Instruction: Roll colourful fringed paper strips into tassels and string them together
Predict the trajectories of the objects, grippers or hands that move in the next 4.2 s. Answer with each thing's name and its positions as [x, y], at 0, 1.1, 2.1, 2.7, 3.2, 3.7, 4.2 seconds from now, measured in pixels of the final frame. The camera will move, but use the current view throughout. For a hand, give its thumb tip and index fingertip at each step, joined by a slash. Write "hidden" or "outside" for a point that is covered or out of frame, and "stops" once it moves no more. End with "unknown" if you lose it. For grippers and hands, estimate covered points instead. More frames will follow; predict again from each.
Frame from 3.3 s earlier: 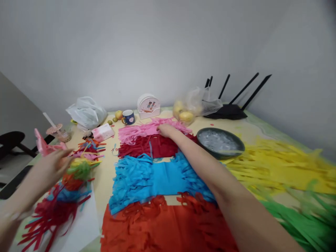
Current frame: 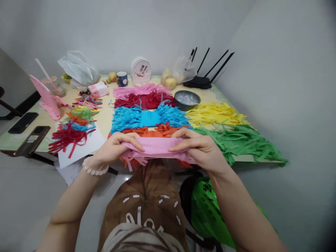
pink fringed paper strip: [156, 147] [155, 148] [155, 148] [156, 148] [154, 147] [154, 146] [150, 152]
left hand: [135, 149]/[141, 154] [146, 146]/[140, 146] [143, 148]/[141, 148] [144, 148]/[147, 148] [143, 147]/[144, 147] [144, 147]/[148, 145] [142, 151]/[146, 153]
right hand: [180, 146]/[170, 152] [166, 147]/[169, 150] [169, 148]/[167, 149] [169, 147]/[165, 148] [165, 147]/[162, 146] [164, 147]/[161, 145] [169, 156]/[158, 160]

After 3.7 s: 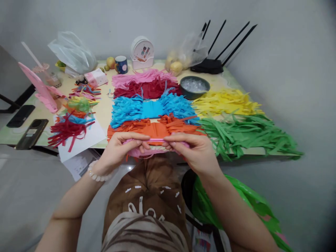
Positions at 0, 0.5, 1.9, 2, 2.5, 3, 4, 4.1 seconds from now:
pink fringed paper strip: [156, 141] [151, 148] [161, 126] [154, 124] [165, 138] [152, 134] [144, 152] [144, 154]
left hand: [145, 142]/[149, 140] [142, 148]/[146, 149] [146, 122]/[151, 120] [141, 122]/[146, 123] [161, 130]/[164, 135] [154, 124]/[153, 125] [146, 141]/[146, 138] [145, 141]/[146, 140]
right hand: [167, 143]/[163, 140] [173, 152]/[160, 158] [169, 111]/[165, 112] [188, 83]/[184, 88] [181, 82]/[183, 81] [166, 110]/[165, 116] [153, 137]/[151, 140] [152, 138]/[151, 140]

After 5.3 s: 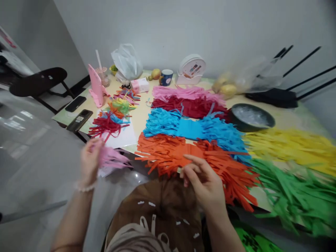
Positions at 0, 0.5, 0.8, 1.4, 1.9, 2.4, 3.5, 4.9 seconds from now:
yellow fringed paper strip: hidden hidden hidden hidden [331, 138] [335, 137] outside outside
right hand: [182, 165]/[179, 157] [210, 180]/[204, 175] outside [309, 149]/[312, 146] [314, 146]/[315, 146] outside outside [315, 139]/[311, 134]

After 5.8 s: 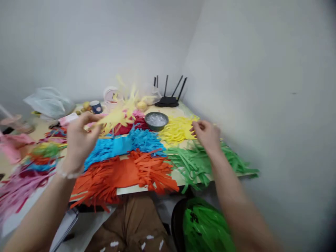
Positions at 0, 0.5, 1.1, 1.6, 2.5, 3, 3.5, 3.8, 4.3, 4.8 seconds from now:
yellow fringed paper strip: [118, 114] [99, 178] [100, 197] [97, 208] [104, 197] [106, 199] [105, 201] [102, 200] [107, 196] [104, 196]
left hand: [101, 122]/[102, 120] [79, 186]/[88, 182] [74, 197]/[86, 196] [86, 217]/[94, 210] [95, 197]/[88, 204] [95, 200]/[96, 200] [84, 206]/[90, 211] [89, 206]/[83, 213] [93, 202]/[89, 200] [84, 202]/[91, 201]
right hand: [189, 125]/[187, 127] [117, 177]/[106, 177] [128, 188]/[111, 203] [129, 198]/[107, 222] [113, 193]/[122, 194] [116, 199]/[122, 199] [124, 201]/[119, 212] [122, 203]/[119, 209] [120, 195]/[123, 196] [121, 193]/[121, 194]

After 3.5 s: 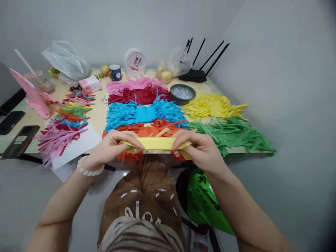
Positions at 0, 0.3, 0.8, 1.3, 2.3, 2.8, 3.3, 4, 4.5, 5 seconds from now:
yellow fringed paper strip: [157, 143] [155, 143] [156, 142] [156, 140] [155, 141] [156, 144] [158, 147] [155, 138] [141, 128] [159, 140]
left hand: [136, 146]/[142, 150] [142, 146]/[135, 151] [144, 144]/[137, 144] [141, 141]/[143, 143] [144, 139]/[147, 137] [139, 146]/[144, 149] [151, 146]/[151, 149] [147, 136]/[154, 134] [128, 129]/[135, 131] [156, 132]/[154, 140]
right hand: [176, 145]/[174, 151] [176, 145]/[171, 150] [169, 141]/[171, 143] [172, 139]/[169, 141] [172, 141]/[168, 137] [172, 145]/[167, 145] [174, 153]/[163, 145] [153, 137]/[150, 138] [179, 86]/[177, 91] [181, 85]/[182, 85]

